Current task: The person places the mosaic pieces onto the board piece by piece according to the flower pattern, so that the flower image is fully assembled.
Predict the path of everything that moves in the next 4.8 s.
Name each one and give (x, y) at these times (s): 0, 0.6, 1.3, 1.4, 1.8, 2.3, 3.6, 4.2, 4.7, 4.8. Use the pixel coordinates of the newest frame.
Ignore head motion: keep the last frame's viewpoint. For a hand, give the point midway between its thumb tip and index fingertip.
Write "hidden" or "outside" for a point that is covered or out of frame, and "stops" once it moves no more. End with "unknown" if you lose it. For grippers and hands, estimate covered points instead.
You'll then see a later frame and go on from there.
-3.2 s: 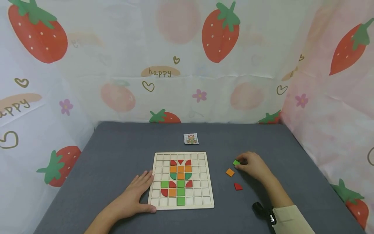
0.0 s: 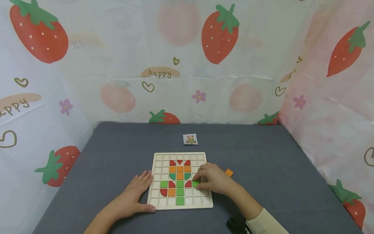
orange square tile: (229, 173) (229, 173) (229, 173) (229, 173) (229, 173) (228, 172) (223, 167) (203, 170) (194, 181) (193, 183)
right hand: (192, 180) (192, 179) (212, 161) (215, 161) (220, 162) (222, 168) (217, 163) (199, 167) (191, 177) (189, 179)

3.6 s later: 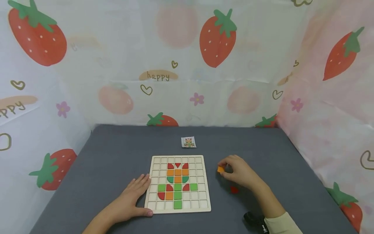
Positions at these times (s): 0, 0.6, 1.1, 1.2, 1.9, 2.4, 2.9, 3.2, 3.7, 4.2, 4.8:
orange square tile: (221, 170) (200, 174) (192, 184) (190, 186) (186, 197) stops
right hand: (215, 166) (197, 170) (189, 180) (187, 182) (183, 192) (183, 192) (183, 192) (188, 183) (214, 175) (227, 181) (229, 186)

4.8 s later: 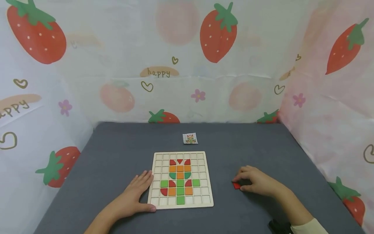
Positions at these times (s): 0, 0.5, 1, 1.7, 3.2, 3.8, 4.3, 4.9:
red quarter-circle tile: (237, 186) (238, 186) (236, 186) (229, 177) (198, 190) stops
right hand: (230, 182) (230, 182) (229, 183) (223, 175) (194, 188) (193, 188) (194, 186) (201, 176)

